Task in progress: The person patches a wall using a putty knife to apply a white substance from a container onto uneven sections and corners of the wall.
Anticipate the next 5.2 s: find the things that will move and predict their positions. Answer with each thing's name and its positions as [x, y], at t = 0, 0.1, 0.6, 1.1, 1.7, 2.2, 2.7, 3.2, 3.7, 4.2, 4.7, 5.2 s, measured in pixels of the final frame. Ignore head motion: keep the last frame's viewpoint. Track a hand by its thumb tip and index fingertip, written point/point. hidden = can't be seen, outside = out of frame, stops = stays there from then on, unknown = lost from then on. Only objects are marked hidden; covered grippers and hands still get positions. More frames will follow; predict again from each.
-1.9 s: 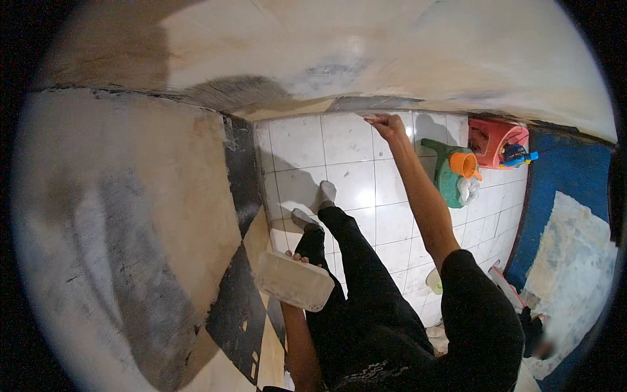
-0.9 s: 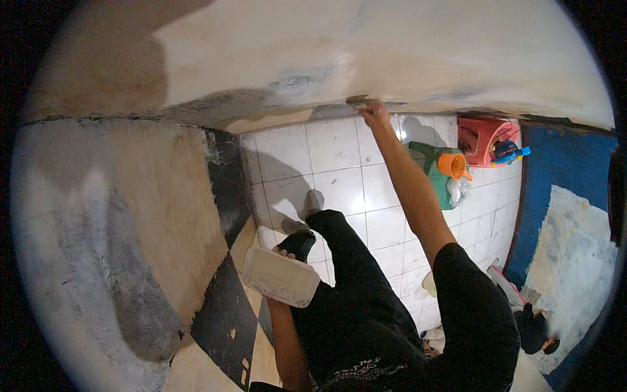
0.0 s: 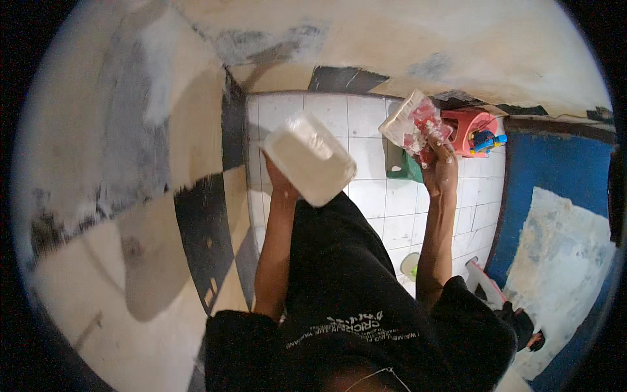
white plastic putty container: [309, 159] [316, 159] [345, 177] [386, 162] [422, 128] [402, 96] [377, 103] [361, 137] [380, 159] [384, 167] [382, 165] [382, 156]
red putty knife: [418, 125] [412, 143] [387, 191] [396, 149] [423, 119] [428, 99] [429, 91] [422, 78] [433, 82] [434, 69] [413, 86] [451, 63]
left hand: [267, 149]/[294, 128] [266, 147]/[297, 125] [289, 159]/[333, 135] [348, 124]/[390, 122] [397, 93]/[426, 102] [375, 71]/[398, 72] [351, 85]/[370, 85] [338, 125]/[355, 117] [363, 152]/[374, 134] [368, 161]/[373, 144] [363, 158]/[372, 143] [373, 151]/[375, 138]
right hand: [433, 136]/[428, 126] [429, 154]/[426, 141] [400, 194]/[400, 188] [408, 152]/[406, 148] [431, 122]/[423, 121] [437, 104]/[433, 102] [435, 96]/[432, 93] [424, 74]/[421, 72] [439, 79]/[436, 76] [440, 67]/[435, 63] [420, 79]/[415, 76] [462, 70]/[457, 69]

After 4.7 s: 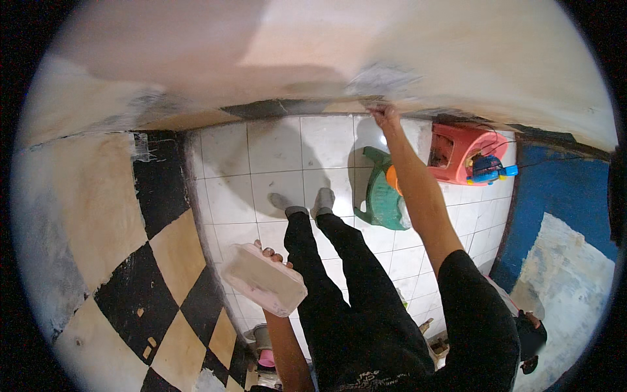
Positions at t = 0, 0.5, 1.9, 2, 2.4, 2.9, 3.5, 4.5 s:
white plastic putty container: [264, 279] [276, 258] [260, 265] [253, 268] [242, 271] [242, 263] [242, 264] [256, 264]
red putty knife: [375, 109] [418, 78] [360, 78] [339, 90] [391, 96] [391, 117] [362, 109] [369, 102]
left hand: [234, 273]/[256, 245] [257, 255]/[272, 226] [236, 258]/[258, 234] [231, 258]/[253, 237] [224, 259]/[242, 241] [223, 251]/[245, 232] [221, 253]/[245, 232] [236, 254]/[258, 235]
right hand: [386, 97]/[378, 93] [438, 91]/[430, 88] [335, 95]/[365, 77] [323, 115]/[349, 92] [371, 100]/[397, 89] [380, 111]/[399, 104] [355, 105]/[371, 98] [380, 93]/[372, 88]

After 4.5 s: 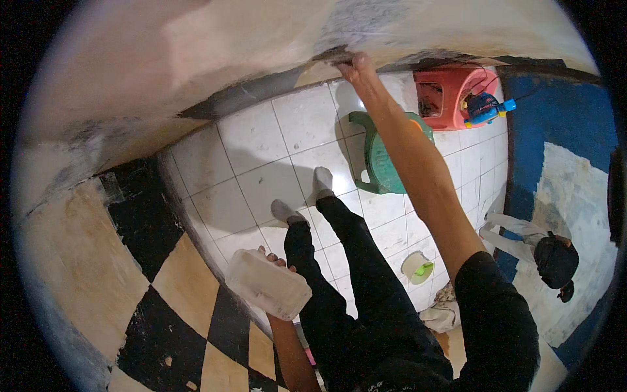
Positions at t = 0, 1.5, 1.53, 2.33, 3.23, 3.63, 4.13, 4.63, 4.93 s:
white plastic putty container: [268, 284] [295, 259] [296, 259] [292, 259] [289, 263] [282, 270] [257, 250] [222, 230] [226, 222]
red putty knife: [340, 61] [393, 48] [401, 49] [364, 83] [317, 60] [293, 93] [296, 128] [197, 242] [187, 245]
left hand: [242, 280]/[260, 250] [269, 259]/[284, 224] [270, 257]/[285, 223] [264, 260]/[281, 225] [265, 262]/[276, 232] [259, 269]/[268, 239] [234, 247]/[244, 222] [184, 234]/[199, 205] [186, 224]/[210, 198]
right hand: [350, 47]/[339, 45] [409, 47]/[395, 40] [414, 50]/[401, 42] [373, 70]/[367, 72] [319, 62]/[314, 59] [301, 84]/[297, 79] [317, 136]/[313, 121] [209, 249]/[204, 230] [198, 250]/[197, 243]

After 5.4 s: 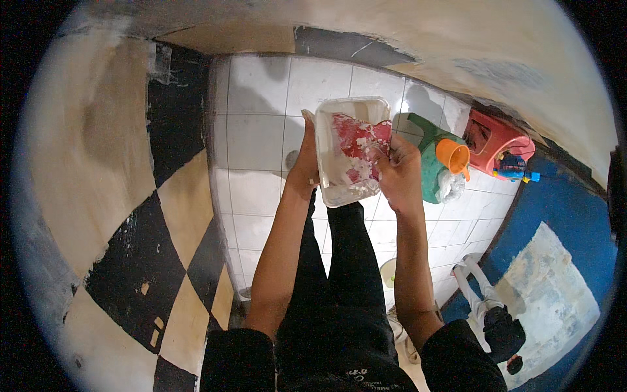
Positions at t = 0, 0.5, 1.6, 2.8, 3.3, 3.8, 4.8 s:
white plastic putty container: [351, 151] [357, 132] [292, 183] [291, 186] [286, 187] [290, 184] [290, 191]
red putty knife: [359, 145] [402, 130] [385, 70] [412, 66] [399, 60] [418, 54] [411, 69]
left hand: [302, 111]/[343, 112] [318, 103]/[348, 103] [265, 170]/[292, 152] [263, 177]/[290, 151] [263, 173]/[287, 152] [260, 169]/[291, 149] [264, 179]/[290, 158]
right hand: [372, 150]/[368, 137] [420, 139]/[413, 135] [400, 58]/[389, 54] [424, 62]/[414, 56] [413, 59]/[408, 57] [429, 54]/[421, 48] [419, 59]/[412, 58]

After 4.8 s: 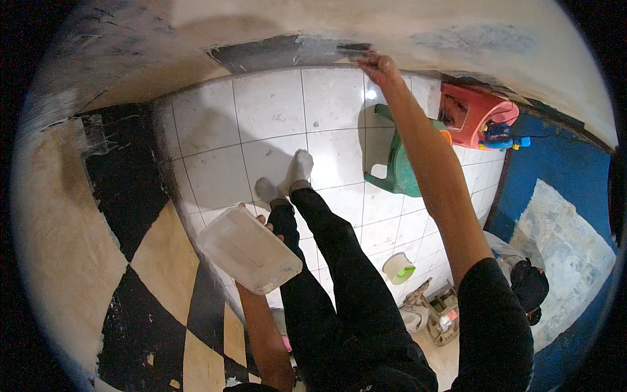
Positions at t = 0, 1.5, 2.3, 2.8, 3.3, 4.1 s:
white plastic putty container: [249, 250] [242, 257] [224, 272] [218, 213] [198, 209] [212, 211]
red putty knife: [362, 60] [373, 64] [322, 41] [303, 141] [166, 231] [170, 233]
left hand: [217, 246]/[239, 212] [213, 259]/[230, 218] [194, 277]/[209, 234] [178, 211]/[196, 176] [150, 210]/[175, 173] [155, 204]/[189, 169]
right hand: [368, 46]/[361, 46] [388, 57]/[374, 52] [335, 32]/[318, 34] [340, 164]/[332, 130] [181, 250]/[180, 238] [181, 250]/[180, 240]

